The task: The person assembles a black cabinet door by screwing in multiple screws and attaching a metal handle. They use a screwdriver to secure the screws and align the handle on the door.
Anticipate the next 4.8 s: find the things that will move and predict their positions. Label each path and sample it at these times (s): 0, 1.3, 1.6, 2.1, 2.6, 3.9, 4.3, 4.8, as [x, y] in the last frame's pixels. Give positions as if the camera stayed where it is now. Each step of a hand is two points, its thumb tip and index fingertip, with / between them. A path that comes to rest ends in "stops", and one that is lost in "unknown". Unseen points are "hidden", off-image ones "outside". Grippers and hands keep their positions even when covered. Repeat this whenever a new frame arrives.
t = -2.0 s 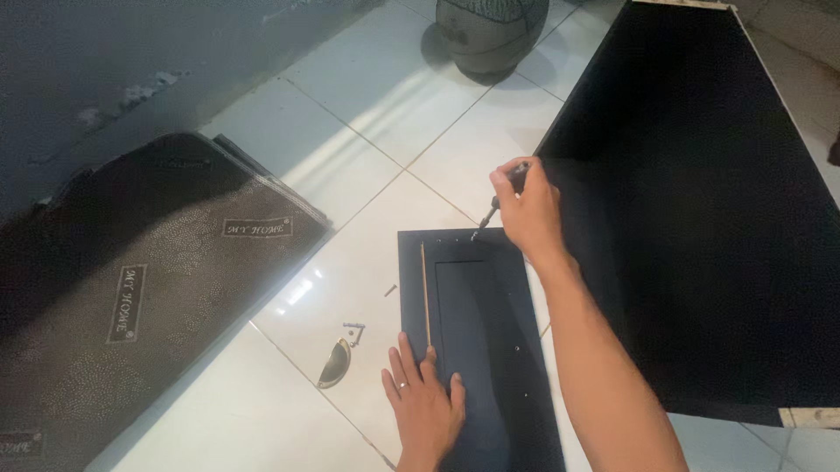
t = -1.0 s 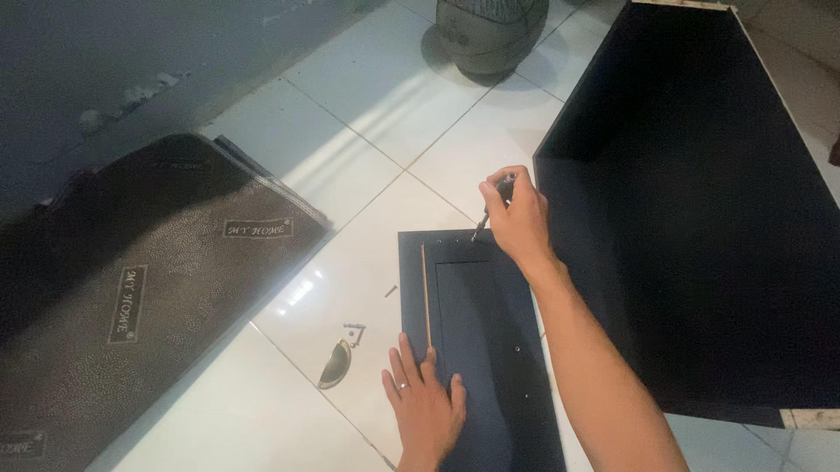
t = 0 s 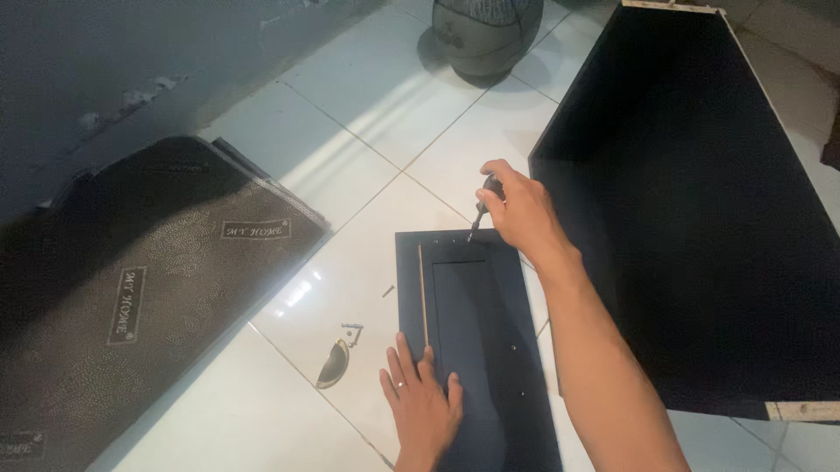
left hand: [451, 380]/[424, 349] [451, 376]/[423, 346] [444, 281]/[434, 267] [467, 246]/[461, 238] [466, 248]/[463, 240] [464, 251]/[465, 234] [460, 248]/[467, 229] [449, 256]/[450, 224]
right hand: [482, 193]/[486, 172] [474, 195]/[489, 182] [474, 199]/[479, 167] [471, 198]/[491, 188] [488, 191]/[483, 152] [482, 202]/[476, 180] [480, 195]/[489, 166] [469, 193]/[500, 186]

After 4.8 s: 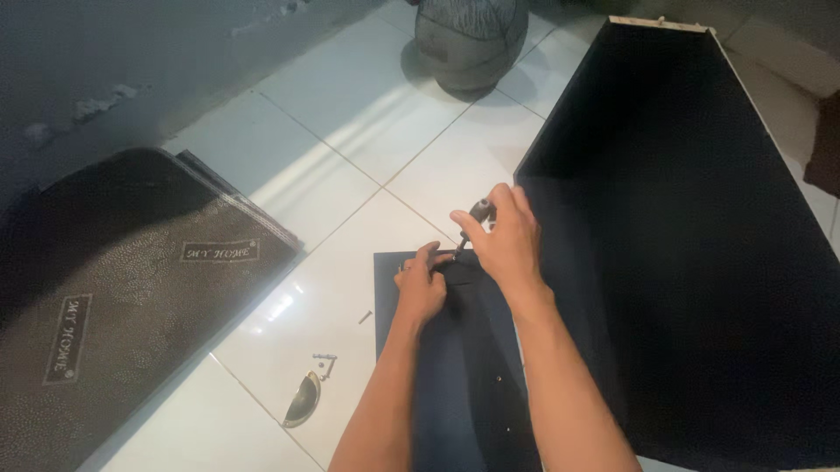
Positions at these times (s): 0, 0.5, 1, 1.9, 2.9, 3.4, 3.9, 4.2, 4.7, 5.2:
left hand: [435, 279]/[436, 245] [437, 279]/[449, 248] [441, 281]/[456, 253] [436, 281]/[454, 253] [436, 281]/[453, 250] [436, 282]/[450, 249] [438, 281]/[442, 245] [438, 282]/[451, 247] [455, 231]/[452, 203] [506, 213]/[496, 220]
right hand: [456, 217]/[489, 211] [466, 224]/[465, 196] [464, 219]/[475, 205] [476, 228]/[473, 208] [479, 230]/[477, 198] [468, 220]/[484, 213] [461, 220]/[477, 208] [469, 225]/[482, 205] [464, 226]/[479, 214] [465, 267]/[463, 254]

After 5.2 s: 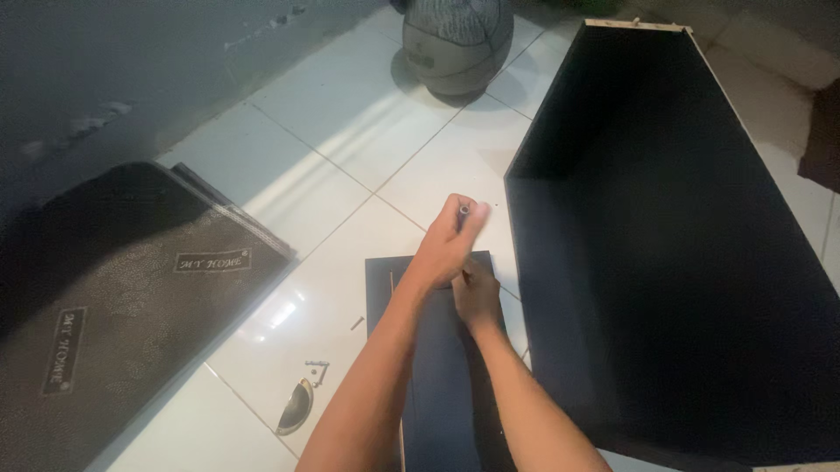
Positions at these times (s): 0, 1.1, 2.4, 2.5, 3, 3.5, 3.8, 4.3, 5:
black-handled screwdriver: [461, 220] [469, 220] [463, 220] [464, 221] [460, 224] [346, 278] [298, 337] [281, 347] [300, 342]
silver screw: [316, 363] [316, 363] [316, 363] [316, 363] [316, 363] [316, 362] [315, 361] [315, 360] [414, 264]
left hand: [485, 210]/[478, 218] [492, 215]/[480, 228] [489, 212]/[475, 233] [491, 212]/[475, 234] [485, 209]/[475, 226] [292, 269]/[310, 274] [235, 353]/[260, 328] [219, 392]/[251, 363] [232, 376]/[265, 352]
right hand: [453, 266]/[452, 254] [448, 267]/[453, 261] [449, 264]/[450, 263] [449, 266]/[450, 264] [453, 267]/[452, 273] [447, 267]/[450, 258] [445, 265]/[455, 258] [317, 369]/[321, 356] [407, 266]/[408, 254]

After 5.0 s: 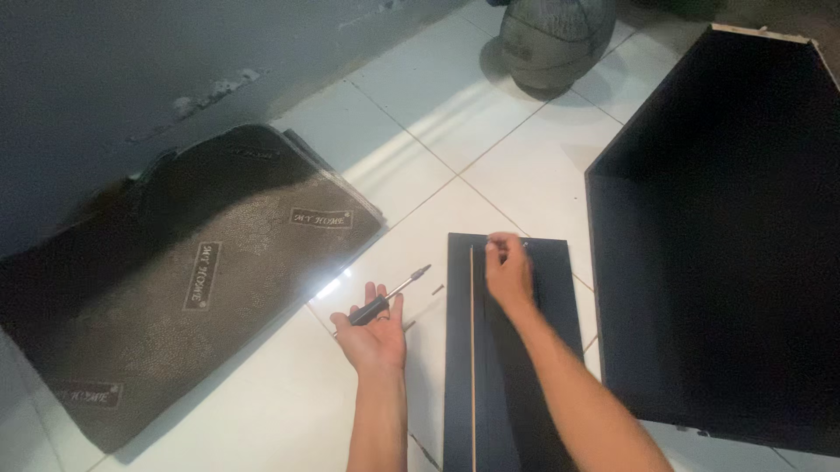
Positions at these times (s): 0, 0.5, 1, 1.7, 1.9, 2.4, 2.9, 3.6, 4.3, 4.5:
black-handled screwdriver: [386, 299] [417, 302] [422, 302] [423, 303] [420, 303] [426, 267] [519, 196] [523, 200] [522, 203] [516, 207]
left hand: [331, 318]/[353, 304] [372, 309]/[391, 300] [374, 310]/[395, 302] [375, 310]/[396, 300] [373, 309]/[395, 300] [396, 255]/[408, 253] [479, 212]/[470, 190] [493, 241]/[490, 235] [492, 239]/[488, 234] [496, 239]/[491, 228]
right hand: [489, 245]/[491, 233] [497, 240]/[498, 232] [494, 242]/[493, 237] [492, 240]/[490, 237] [493, 248]/[492, 232] [466, 279]/[462, 248] [510, 217]/[513, 211] [510, 211]/[514, 209] [509, 216]/[514, 212] [505, 218]/[517, 205]

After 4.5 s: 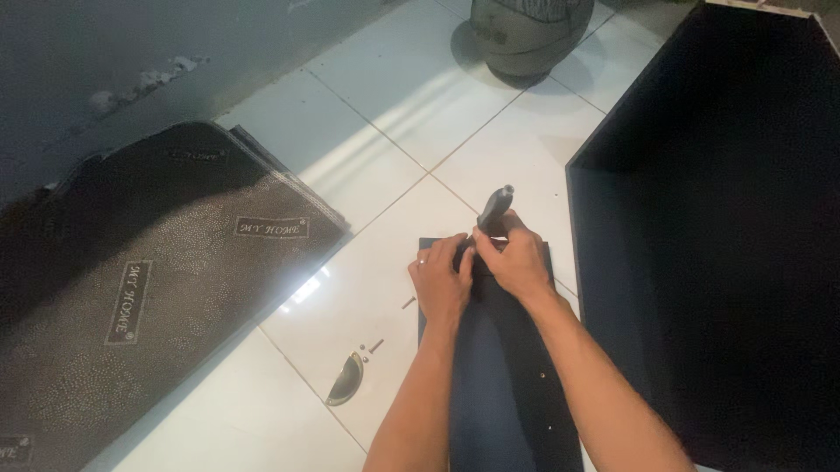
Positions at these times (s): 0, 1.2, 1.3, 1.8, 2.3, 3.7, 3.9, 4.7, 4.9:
left hand: [469, 251]/[464, 239] [465, 253]/[463, 242] [467, 252]/[462, 241] [465, 252]/[463, 243] [462, 262]/[437, 225] [463, 266]/[429, 223] stops
right hand: [479, 230]/[493, 214] [486, 208]/[479, 173] [485, 208]/[483, 177] [488, 218]/[481, 176] [479, 214]/[487, 196] [482, 226]/[483, 202] [474, 221]/[496, 204] [481, 227]/[489, 203] [473, 219]/[495, 200]

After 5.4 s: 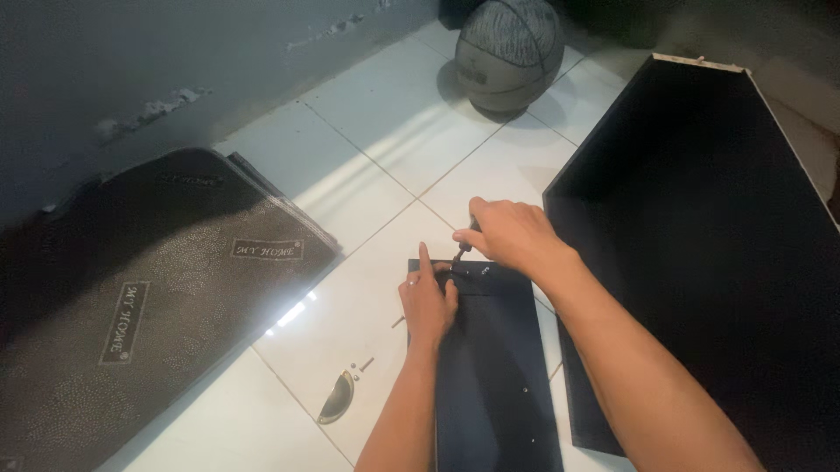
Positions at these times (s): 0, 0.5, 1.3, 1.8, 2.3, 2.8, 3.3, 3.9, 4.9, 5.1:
black-handled screwdriver: [467, 237] [468, 235] [466, 238] [465, 241] [471, 239] [468, 231] [432, 299] [378, 358] [375, 345] [395, 354]
silver screw: [367, 363] [367, 363] [367, 363] [367, 363] [367, 363] [367, 363] [367, 363] [367, 363] [364, 372] [377, 381]
left hand: [450, 285]/[419, 244] [451, 284]/[421, 245] [450, 275]/[445, 270] [448, 278]/[446, 270] [424, 271]/[428, 258] [402, 330]/[399, 320] [340, 336]/[334, 327] [319, 377]/[312, 375] [315, 369]/[325, 370] [364, 377]/[372, 389]
right hand: [461, 239]/[479, 219] [455, 243]/[473, 220] [461, 247]/[475, 230] [455, 246]/[473, 226] [464, 242]/[482, 228] [460, 233]/[480, 221] [446, 324]/[443, 311] [375, 380]/[393, 356] [365, 378]/[368, 372] [383, 391]/[385, 381]

